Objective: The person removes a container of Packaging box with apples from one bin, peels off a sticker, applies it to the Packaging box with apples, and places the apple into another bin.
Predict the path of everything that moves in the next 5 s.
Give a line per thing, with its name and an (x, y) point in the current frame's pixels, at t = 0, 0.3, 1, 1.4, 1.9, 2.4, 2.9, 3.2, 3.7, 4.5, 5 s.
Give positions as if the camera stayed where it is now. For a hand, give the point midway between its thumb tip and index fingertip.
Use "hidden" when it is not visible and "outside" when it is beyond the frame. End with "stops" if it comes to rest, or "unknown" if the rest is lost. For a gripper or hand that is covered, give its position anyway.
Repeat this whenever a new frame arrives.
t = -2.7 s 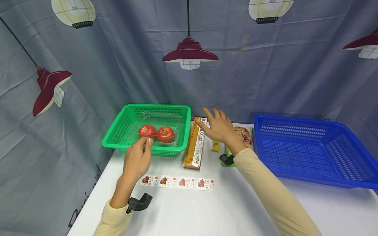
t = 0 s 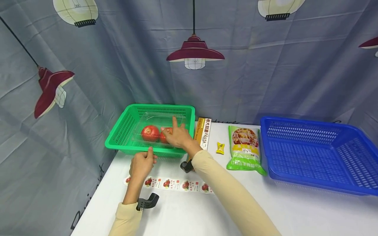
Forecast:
clear plastic box with two apples: (159, 130) (157, 130) (157, 130) (156, 130) (155, 131) (157, 127) (161, 123) (165, 126) (183, 144) (213, 192) (215, 211)
right hand: (171, 121) (170, 121) (176, 123) (175, 125) (175, 125) (177, 120) (186, 117) (195, 121) (217, 140) (254, 188) (255, 210)

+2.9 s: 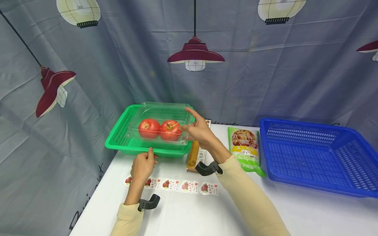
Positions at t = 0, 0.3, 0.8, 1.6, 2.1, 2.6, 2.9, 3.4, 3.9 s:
clear plastic box with two apples: (161, 124) (166, 127) (183, 145) (213, 192) (215, 211) stops
left hand: (157, 153) (157, 154) (155, 156) (158, 154) (157, 154) (158, 154) (156, 154) (149, 168) (144, 175)
right hand: (186, 118) (195, 122) (217, 141) (253, 189) (254, 211) (251, 213) stops

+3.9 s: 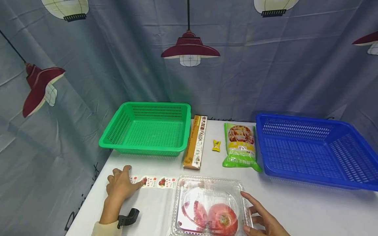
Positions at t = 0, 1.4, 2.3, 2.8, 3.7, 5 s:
white strip of fruit stickers: (166, 182) (162, 184) (154, 162) (168, 163) (188, 178) (177, 168)
single apple label sticker: hidden (125, 188) (126, 150) (157, 150) (196, 172) (200, 171)
left hand: (140, 174) (128, 180) (130, 147) (157, 148) (199, 167) (178, 157)
right hand: (246, 208) (246, 208) (248, 197) (236, 181) (205, 170) (211, 171)

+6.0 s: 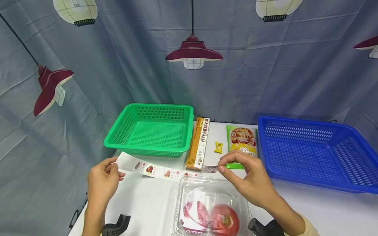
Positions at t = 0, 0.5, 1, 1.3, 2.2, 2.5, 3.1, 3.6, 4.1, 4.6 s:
white strip of fruit stickers: (152, 170) (155, 178) (156, 176) (161, 177) (168, 178) stops
single apple label sticker: (210, 169) (212, 172) (216, 177) (217, 178) (218, 184) (219, 187) (217, 189) (218, 191) (215, 197) (217, 202)
left hand: (118, 161) (115, 169) (113, 171) (119, 172) (127, 174) (137, 175) (173, 185) (186, 197) (187, 199) (187, 203)
right hand: (224, 169) (225, 170) (227, 172) (228, 172) (229, 177) (229, 179) (227, 182) (227, 184) (222, 191) (223, 196)

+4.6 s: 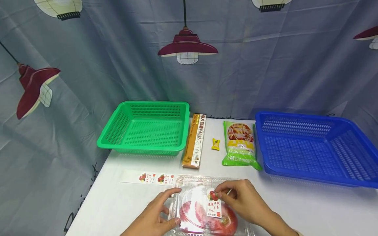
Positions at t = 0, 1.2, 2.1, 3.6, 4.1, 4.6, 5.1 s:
clear plastic box with two apples: (209, 208) (209, 208) (209, 208) (209, 208) (209, 202) (211, 188) (214, 170)
single apple label sticker: (214, 203) (213, 206) (213, 207) (215, 206) (212, 197) (212, 179) (215, 161)
left hand: (183, 204) (184, 204) (184, 205) (184, 204) (181, 196) (178, 179) (183, 163)
right hand: (220, 197) (217, 204) (222, 223) (235, 210) (251, 190) (273, 180) (280, 176)

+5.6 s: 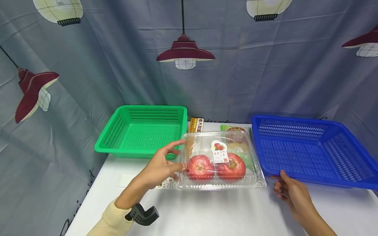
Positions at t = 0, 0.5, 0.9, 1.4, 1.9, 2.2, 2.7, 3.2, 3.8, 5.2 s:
clear plastic box with two apples: (220, 161) (227, 152) (235, 143) (258, 136) (277, 137) (292, 137) (308, 143) (309, 143) (301, 150) (301, 153)
single apple label sticker: (220, 151) (228, 143) (236, 134) (258, 128) (279, 128) (293, 128) (310, 133) (310, 136) (307, 144) (305, 147)
left hand: (189, 154) (197, 145) (207, 136) (227, 129) (248, 128) (262, 128) (279, 131) (286, 134) (286, 140) (287, 144)

